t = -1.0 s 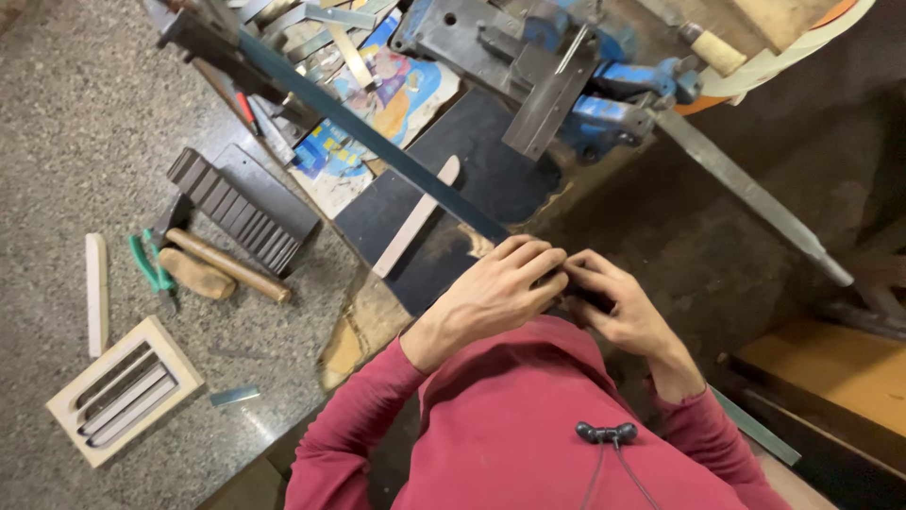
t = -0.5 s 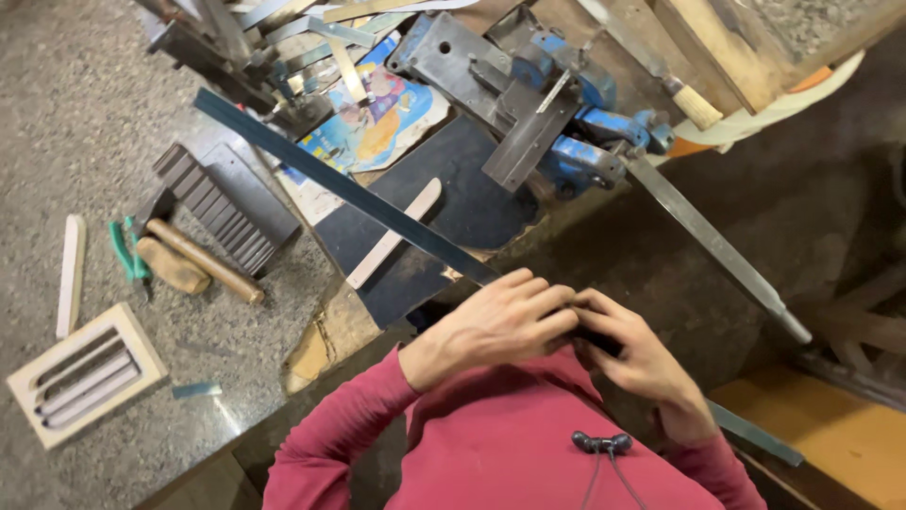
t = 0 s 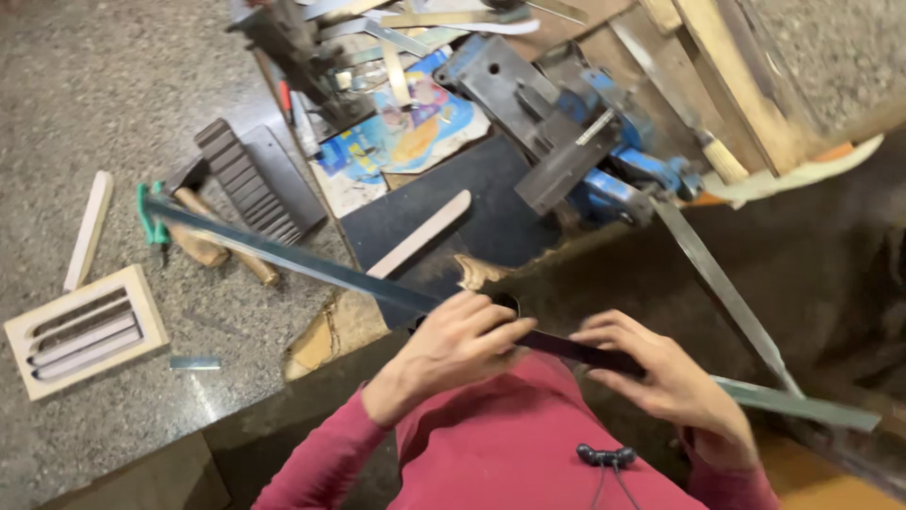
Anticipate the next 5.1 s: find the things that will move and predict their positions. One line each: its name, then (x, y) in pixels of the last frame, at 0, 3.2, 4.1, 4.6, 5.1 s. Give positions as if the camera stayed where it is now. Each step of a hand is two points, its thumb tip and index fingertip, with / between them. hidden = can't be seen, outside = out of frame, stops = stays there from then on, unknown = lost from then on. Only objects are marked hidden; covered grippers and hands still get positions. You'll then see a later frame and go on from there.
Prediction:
long blue steel strip: (503, 329) (9, 297) (203, 389) (316, 405) (352, 479)
flat wooden template with rounded tip: (420, 235) (420, 235) (426, 229) (450, 234) (455, 242)
left hand: (519, 352)/(532, 323) (145, 245)/(133, 201) (284, 290)/(294, 261) (370, 287)/(375, 257) (333, 348)/(328, 325)

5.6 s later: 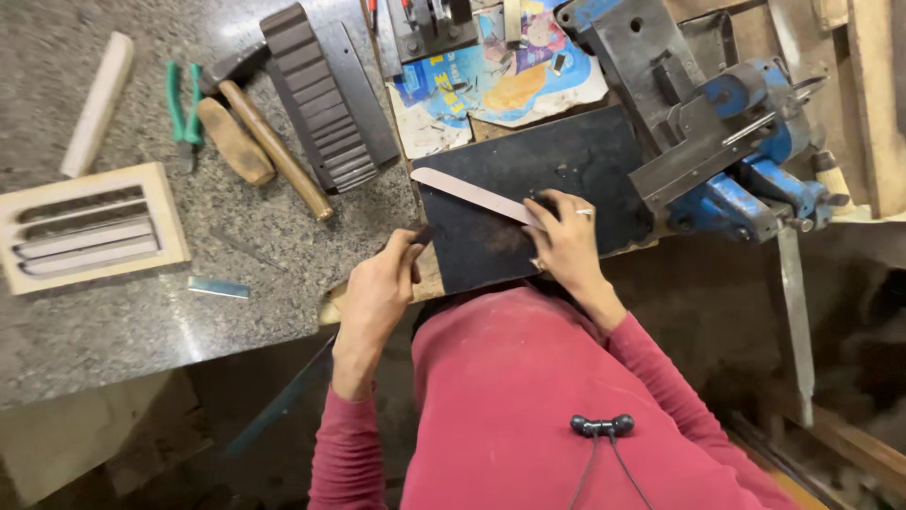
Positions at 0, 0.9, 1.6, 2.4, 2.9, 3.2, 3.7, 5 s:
long blue steel strip: (326, 351) (374, 284) (415, 244) (406, 247) (417, 247) (414, 246) (418, 247) (409, 243)
flat wooden template with rounded tip: (477, 195) (469, 205) (469, 205) (486, 225) (502, 222) (497, 222) (504, 226) (493, 230)
left hand: (415, 247)/(416, 237) (496, 260)/(498, 249) (512, 245)/(521, 237) (499, 241)/(518, 221) (505, 239)/(530, 212) (505, 242)/(530, 213) (510, 235)/(529, 213) (392, 247)/(402, 235)
right hand: (527, 230)/(528, 201) (528, 256)/(524, 247) (566, 245)/(567, 239) (566, 229)/(565, 214) (572, 233)/(575, 206) (566, 231)/(563, 219) (575, 233)/(580, 203) (574, 236)/(561, 225)

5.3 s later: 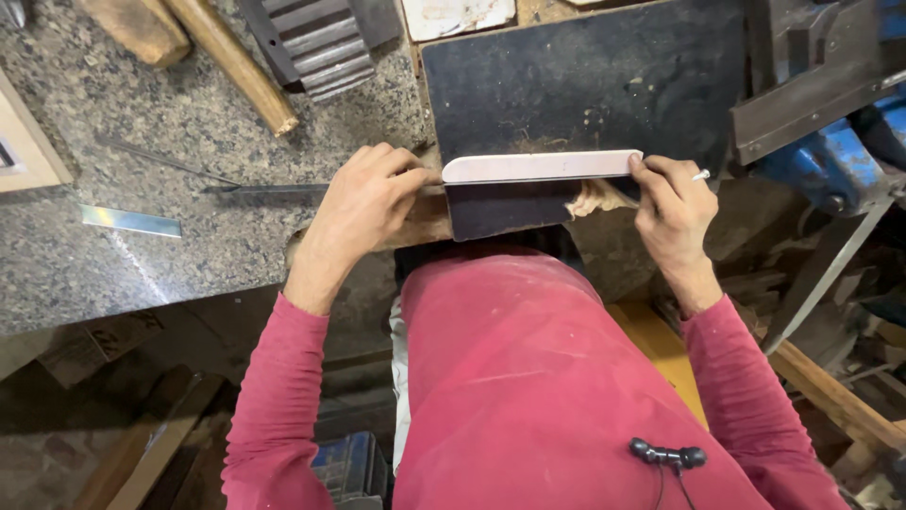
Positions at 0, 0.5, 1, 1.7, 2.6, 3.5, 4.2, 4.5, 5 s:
long blue steel strip: (430, 186) (440, 185) outside outside outside outside outside outside outside
flat wooden template with rounded tip: (542, 166) (536, 167) (642, 138) stops
long metal lever of the blue bender: (827, 276) (827, 276) (848, 238) (767, 236) (776, 235) (754, 239) (774, 232) (769, 229) (788, 230)
left hand: (412, 194)/(429, 179) (407, 207)/(446, 183) outside outside outside outside outside outside outside
right hand: (645, 175)/(634, 163) (659, 181)/(663, 153) (822, 289)/(864, 287) (808, 311)/(814, 316) (817, 314)/(816, 311) (808, 313)/(811, 307) (824, 306)/(823, 299) (818, 307)/(820, 306) (825, 305)/(829, 306)

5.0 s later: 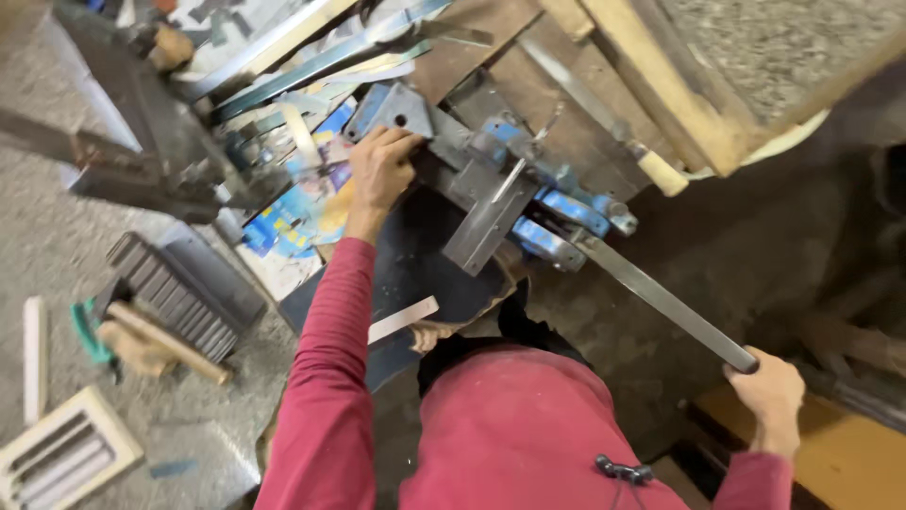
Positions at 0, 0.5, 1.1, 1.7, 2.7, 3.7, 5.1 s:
long blue steel strip: (429, 137) (410, 135) (293, 415) (245, 401) (154, 452) (174, 457) (329, 318)
flat wooden template with rounded tip: (385, 327) (385, 327) (385, 327) (365, 351) (308, 389) (326, 402) (432, 315)
long metal lever of the blue bender: (668, 303) (670, 315) (666, 343) stops
left hand: (399, 154)/(414, 138) (386, 150)/(405, 136) (285, 434)/(299, 434) (271, 416)/(243, 394) (175, 486)/(141, 457) (190, 501)/(149, 457) (314, 338)/(306, 323)
right hand: (729, 367)/(743, 365) (726, 388)/(749, 382) (391, 370)/(351, 357) (307, 417)/(276, 408) (269, 460)/(239, 442) (293, 472)/(262, 456) (416, 323)/(412, 306)

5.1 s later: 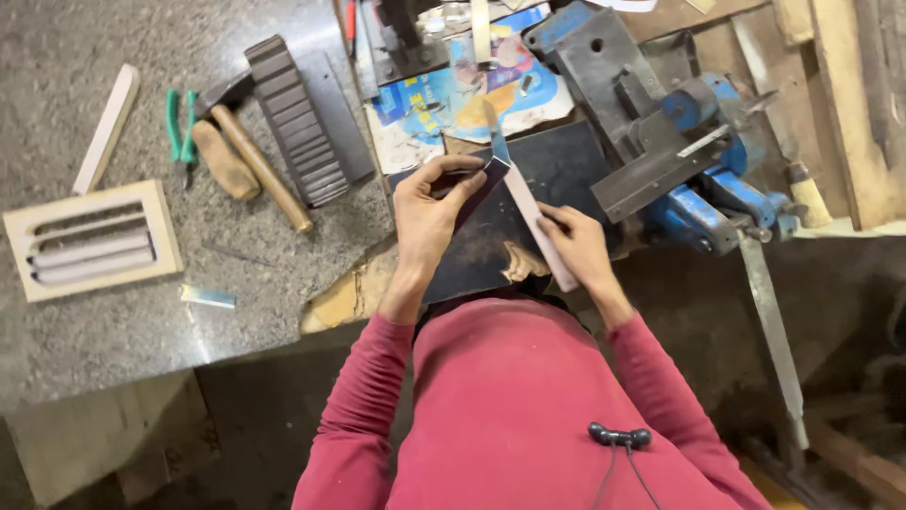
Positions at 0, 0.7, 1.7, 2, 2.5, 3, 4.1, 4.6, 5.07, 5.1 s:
long blue steel strip: (503, 162) (604, 100) (596, 46) (598, 45) (601, 56) (594, 65) (593, 51) (607, 25) (494, 4) (462, 25)
flat wooden template with rounded tip: (538, 224) (513, 190) stops
long metal lever of the blue bender: (776, 337) (776, 337) (719, 324) (714, 321) (717, 325) (720, 337) (719, 309) (721, 305) (758, 310) (758, 310)
left hand: (478, 177)/(475, 159) (580, 122)/(593, 94) (568, 61)/(593, 40) (568, 58)/(592, 43) (570, 51)/(594, 42) (567, 52)/(590, 50) (561, 61)/(588, 44) (576, 30)/(602, 12) (505, 42)/(494, 21) (482, 58)/(470, 40)
right hand: (540, 218)/(540, 200) (751, 278)/(771, 261) (772, 381)/(792, 380) (759, 378)/(775, 382) (764, 383)/(780, 387) (757, 390)/(772, 397) (752, 371)/(767, 369) (743, 367)/(762, 371) (647, 217)/(654, 205) (619, 213)/(626, 202)

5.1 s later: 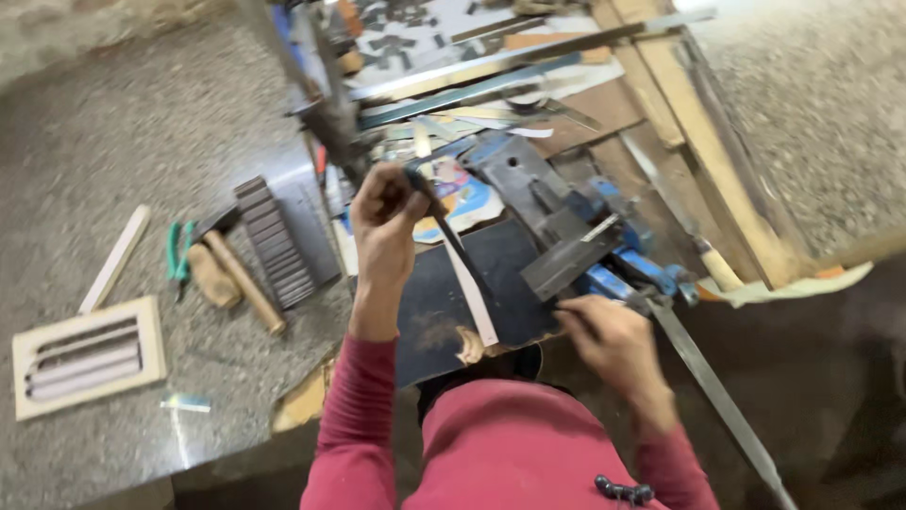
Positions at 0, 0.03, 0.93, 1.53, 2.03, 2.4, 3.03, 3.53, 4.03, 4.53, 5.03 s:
long blue steel strip: (412, 170) (392, 182) (313, 277) (308, 284) (318, 285) (304, 275) (436, 295) (516, 254) (539, 181) (529, 180) (526, 188)
flat wooden template with rounded tip: (471, 290) (471, 290) (390, 297) (404, 322) (419, 328) (443, 287) (451, 279) stops
long metal lever of the blue bender: (722, 404) (722, 404) (722, 404) (722, 404) (722, 404) (722, 404) (722, 404) (722, 404) (684, 422) (676, 423) (684, 440)
left hand: (423, 193)/(412, 180) (409, 203)/(398, 191) (321, 296)/(307, 269) (323, 318)/(290, 277) (327, 328)/(294, 281) (325, 291)/(301, 267) (380, 323)/(376, 283) (482, 272)/(501, 249) (510, 194)/(535, 178) (500, 193)/(525, 177) (496, 186)/(524, 180)
right hand: (563, 317)/(567, 307) (540, 314)/(545, 304) (405, 323)/(399, 304) (408, 354)/(388, 327) (415, 363)/(399, 334) (437, 304)/(433, 285) (482, 313)/(468, 303) (659, 338)/(682, 317) (722, 481)/(748, 492) (721, 476)/(742, 484) (734, 495)/(747, 498)

